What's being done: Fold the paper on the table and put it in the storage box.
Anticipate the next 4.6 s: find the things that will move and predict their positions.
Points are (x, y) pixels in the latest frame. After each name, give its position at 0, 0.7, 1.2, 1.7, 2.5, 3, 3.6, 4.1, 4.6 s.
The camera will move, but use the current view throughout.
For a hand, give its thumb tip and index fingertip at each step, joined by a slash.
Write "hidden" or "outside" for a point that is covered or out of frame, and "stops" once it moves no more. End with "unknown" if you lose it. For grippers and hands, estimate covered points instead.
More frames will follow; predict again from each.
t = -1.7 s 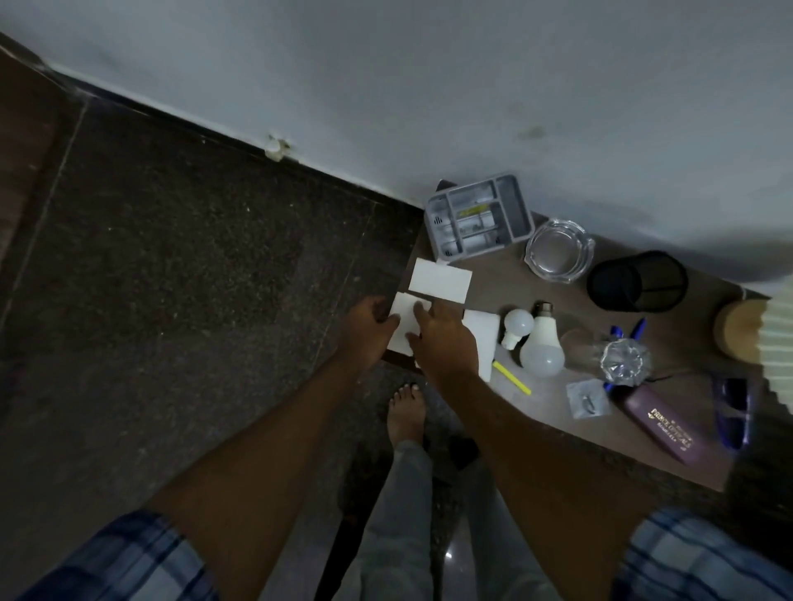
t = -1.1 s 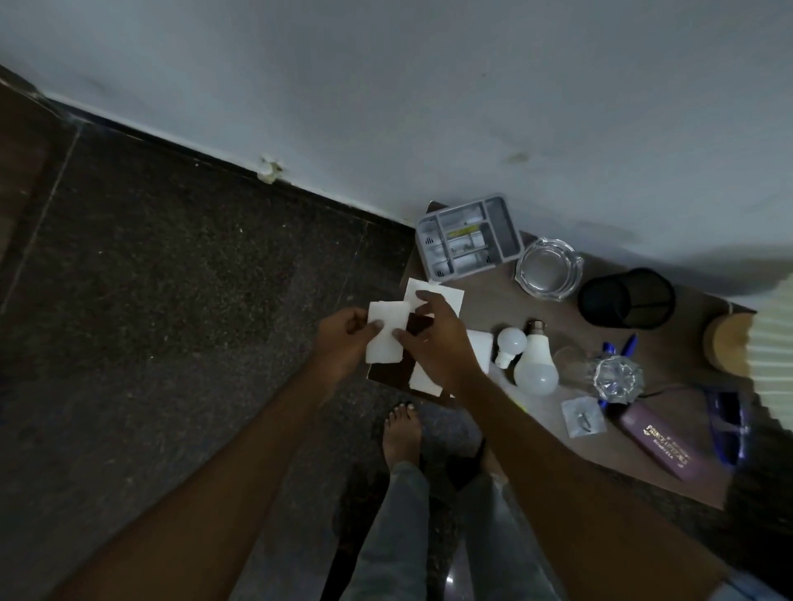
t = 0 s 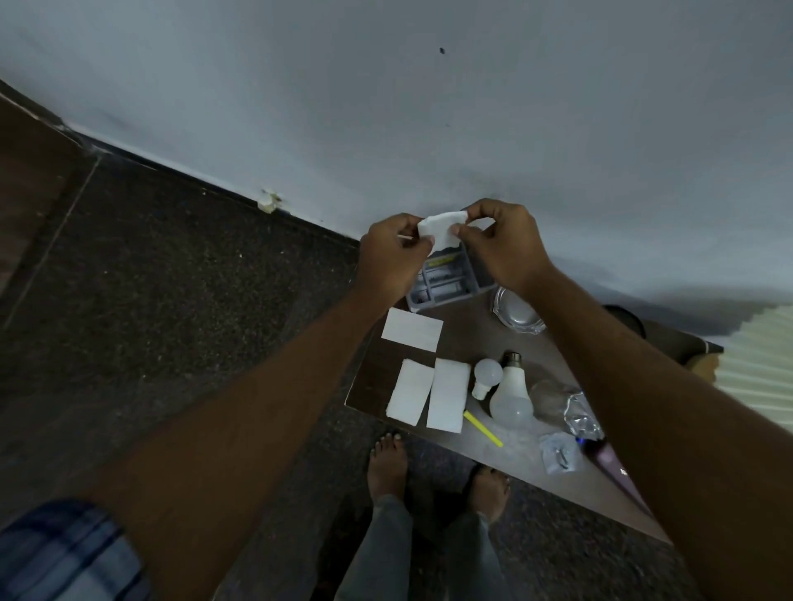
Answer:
folded white paper: (411, 330) (411, 330) (411, 330) (411, 330) (397, 337) (386, 345) (417, 330) (451, 248) (448, 256)
left hand: (428, 239)/(423, 231) (426, 243)/(415, 239) (417, 248)/(414, 235) (378, 317)/(383, 313) (377, 328)/(371, 320) (366, 356)/(366, 350) (396, 347)/(396, 334) (438, 246)/(431, 243) (436, 252)/(431, 244)
right hand: (460, 228)/(463, 227) (452, 240)/(455, 236) (450, 244)/(453, 228) (435, 317)/(438, 316) (414, 344)/(412, 323) (406, 351)/(416, 345) (435, 331)/(443, 344) (469, 242)/(478, 251) (464, 255)/(472, 258)

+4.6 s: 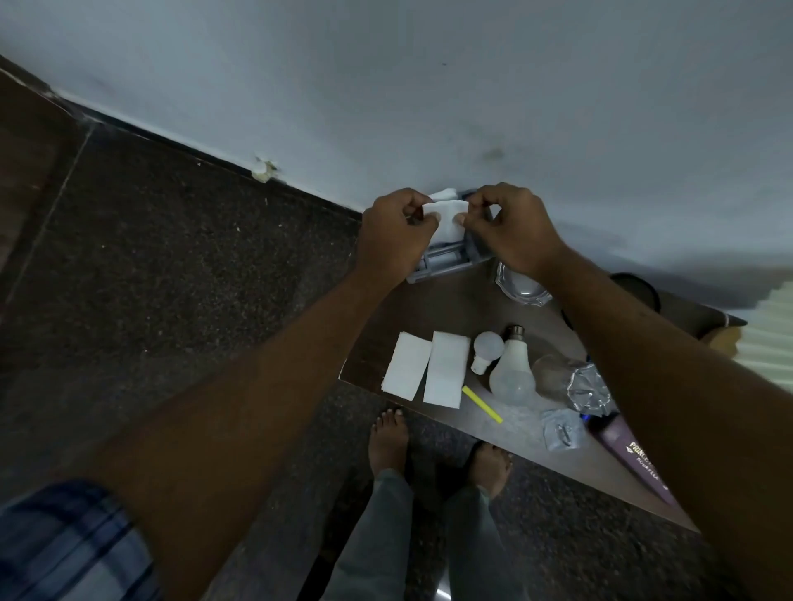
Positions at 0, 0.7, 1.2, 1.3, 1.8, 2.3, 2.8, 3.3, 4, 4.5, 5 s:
folded white paper: (406, 366) (406, 366) (406, 366) (406, 366) (406, 364) (380, 349) (365, 339) (390, 318) (411, 253) (412, 229) (419, 233)
left hand: (432, 215)/(427, 207) (425, 230)/(424, 217) (396, 286)/(395, 278) (393, 316)/(392, 308) (388, 354)/(387, 339) (361, 340)/(352, 327) (352, 326)/(354, 327) (378, 305)/(379, 299) (391, 265)/(402, 242) (395, 246)/(394, 220) (404, 247)/(404, 224)
right hand: (462, 219)/(471, 222) (460, 225)/(456, 214) (457, 265)/(456, 258) (443, 297)/(445, 287) (412, 369)/(419, 340) (387, 353)/(389, 321) (371, 344)/(381, 314) (395, 310)/(404, 319) (405, 278)/(414, 249) (398, 255)/(405, 226) (403, 261)/(408, 229)

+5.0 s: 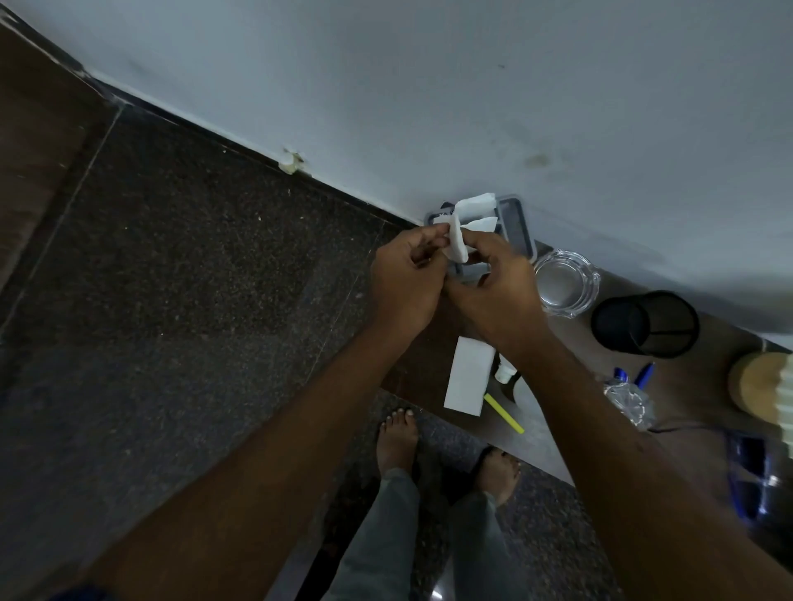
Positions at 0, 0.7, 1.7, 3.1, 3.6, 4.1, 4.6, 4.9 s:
folded white paper: (456, 238) (440, 245) (440, 252) stops
folded white paper: (470, 375) (470, 375) (467, 373) (401, 347) (387, 344) (408, 348) (495, 328) (555, 299)
left hand: (441, 251)/(441, 227) (436, 256)/(440, 239) (442, 370)/(445, 357) (391, 329)/(382, 318) (382, 320)/(383, 317) (400, 322)/(398, 318) (462, 313)/(466, 296) (493, 302)/(495, 275)
right hand: (441, 266)/(448, 233) (437, 265)/(433, 261) (455, 375)/(460, 349) (407, 365)/(406, 322) (403, 348)/(398, 317) (418, 341)/(428, 327) (488, 313)/(490, 326) (519, 302)/(522, 293)

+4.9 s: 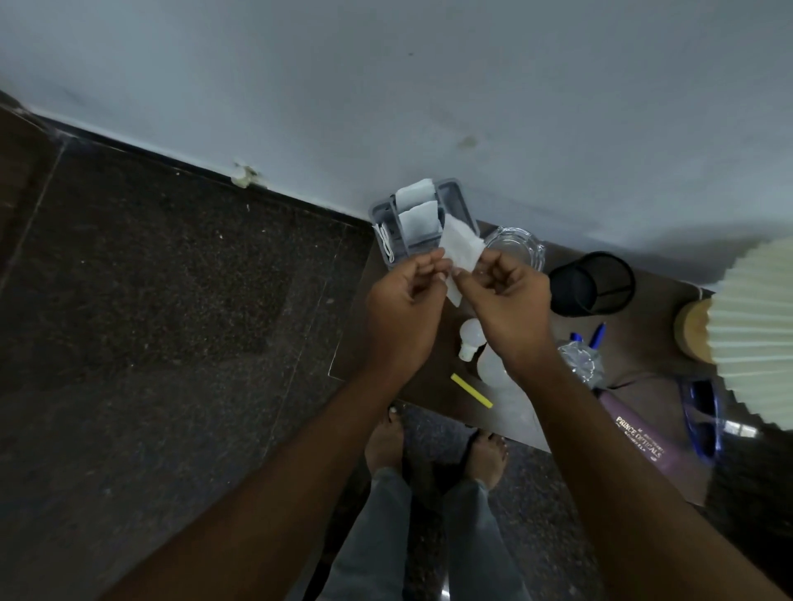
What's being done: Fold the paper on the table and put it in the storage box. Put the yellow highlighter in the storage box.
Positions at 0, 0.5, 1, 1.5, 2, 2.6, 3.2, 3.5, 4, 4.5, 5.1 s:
folded white paper: (460, 252) (477, 175) (468, 183) (468, 198) (474, 236) stops
left hand: (437, 278)/(436, 252) (441, 206)/(452, 179) (438, 216)/(453, 190) (451, 229)/(458, 204) (416, 290)/(425, 283) (413, 282)/(394, 241) (408, 267)/(390, 232) (401, 272)/(386, 234) (403, 352)/(398, 326) (448, 387)/(457, 367) (450, 391)/(457, 383)
right hand: (460, 275)/(463, 267) (486, 216)/(483, 175) (474, 226)/(471, 187) (484, 224)/(492, 186) (477, 257)/(483, 220) (446, 263)/(465, 228) (438, 292)/(464, 262) (442, 289)/(462, 258) (467, 330)/(478, 306) (497, 413)/(501, 394) (486, 410)/(490, 402)

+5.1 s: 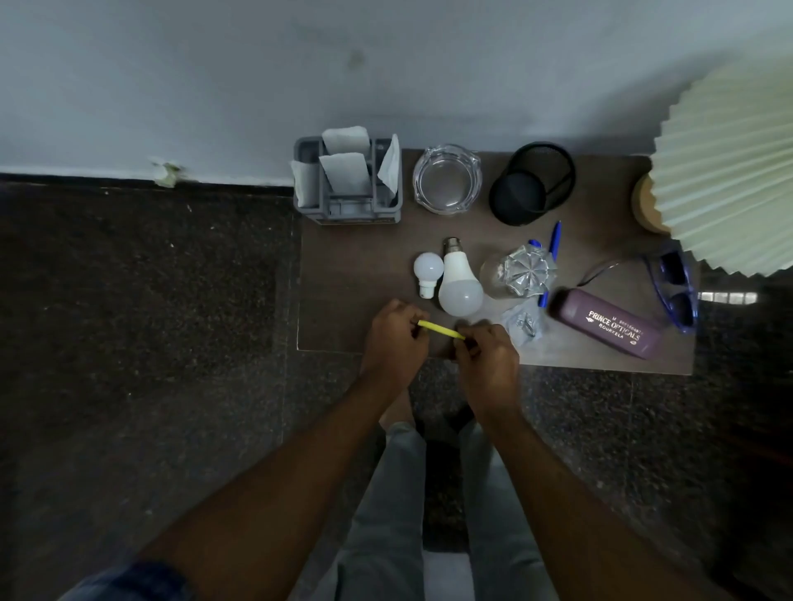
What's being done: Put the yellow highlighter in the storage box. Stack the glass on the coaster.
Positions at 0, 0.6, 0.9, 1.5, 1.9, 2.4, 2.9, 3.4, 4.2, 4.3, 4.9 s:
yellow highlighter: (440, 328) (382, 270) (348, 193) (346, 201) (352, 197) stops
left hand: (418, 331)/(424, 321) (376, 287)/(373, 278) (343, 231)/(344, 216) (342, 240)/(346, 229) (342, 245)/(346, 238) (358, 258)/(361, 248) (390, 265)/(398, 248) (445, 284)/(452, 273) (520, 253)/(514, 238) (520, 250)/(517, 238) (518, 253)/(530, 245)
right hand: (457, 340)/(460, 331) (394, 268)/(395, 254) (356, 183)/(354, 173) (346, 197)/(348, 201) (355, 195)/(356, 199) (372, 201)/(373, 183) (406, 258)/(413, 231) (466, 277)/(477, 247) (554, 249)/(554, 242) (546, 244)/(541, 245) (539, 240)/(534, 254)

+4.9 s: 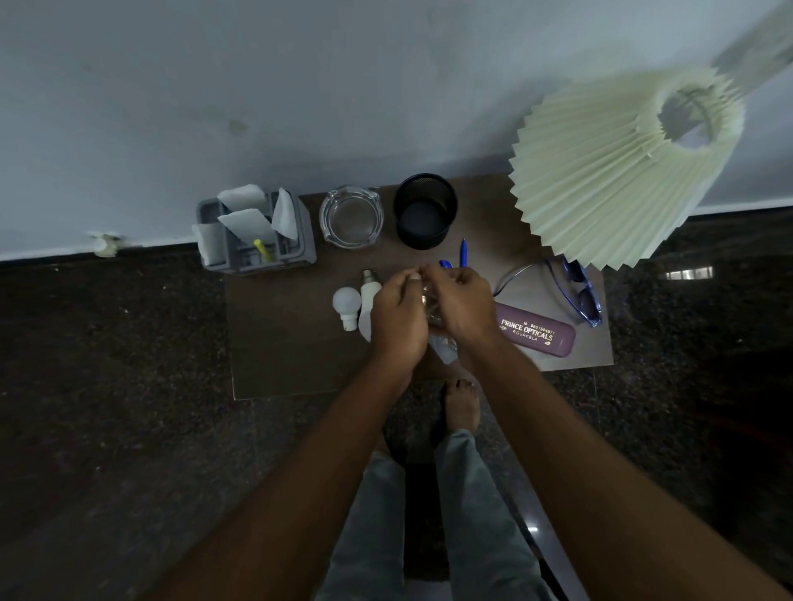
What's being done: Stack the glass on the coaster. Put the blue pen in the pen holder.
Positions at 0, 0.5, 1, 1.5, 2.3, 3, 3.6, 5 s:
clear drinking glass: (430, 301) (428, 298) (427, 294) (392, 256) (358, 197) (353, 201) (344, 203) (341, 203)
left hand: (411, 279)/(425, 269) (422, 270)/(433, 276) (410, 297)/(407, 248) (386, 289)/(370, 226) (347, 216)/(325, 163) (341, 211)/(318, 160) (317, 220)/(308, 185) (448, 273)/(448, 281)
right hand: (426, 264)/(429, 277) (440, 303)/(445, 270) (410, 317)/(411, 257) (368, 298)/(382, 226) (341, 221)/(357, 169) (334, 223)/(355, 167) (343, 225)/(362, 179) (486, 271)/(480, 278)

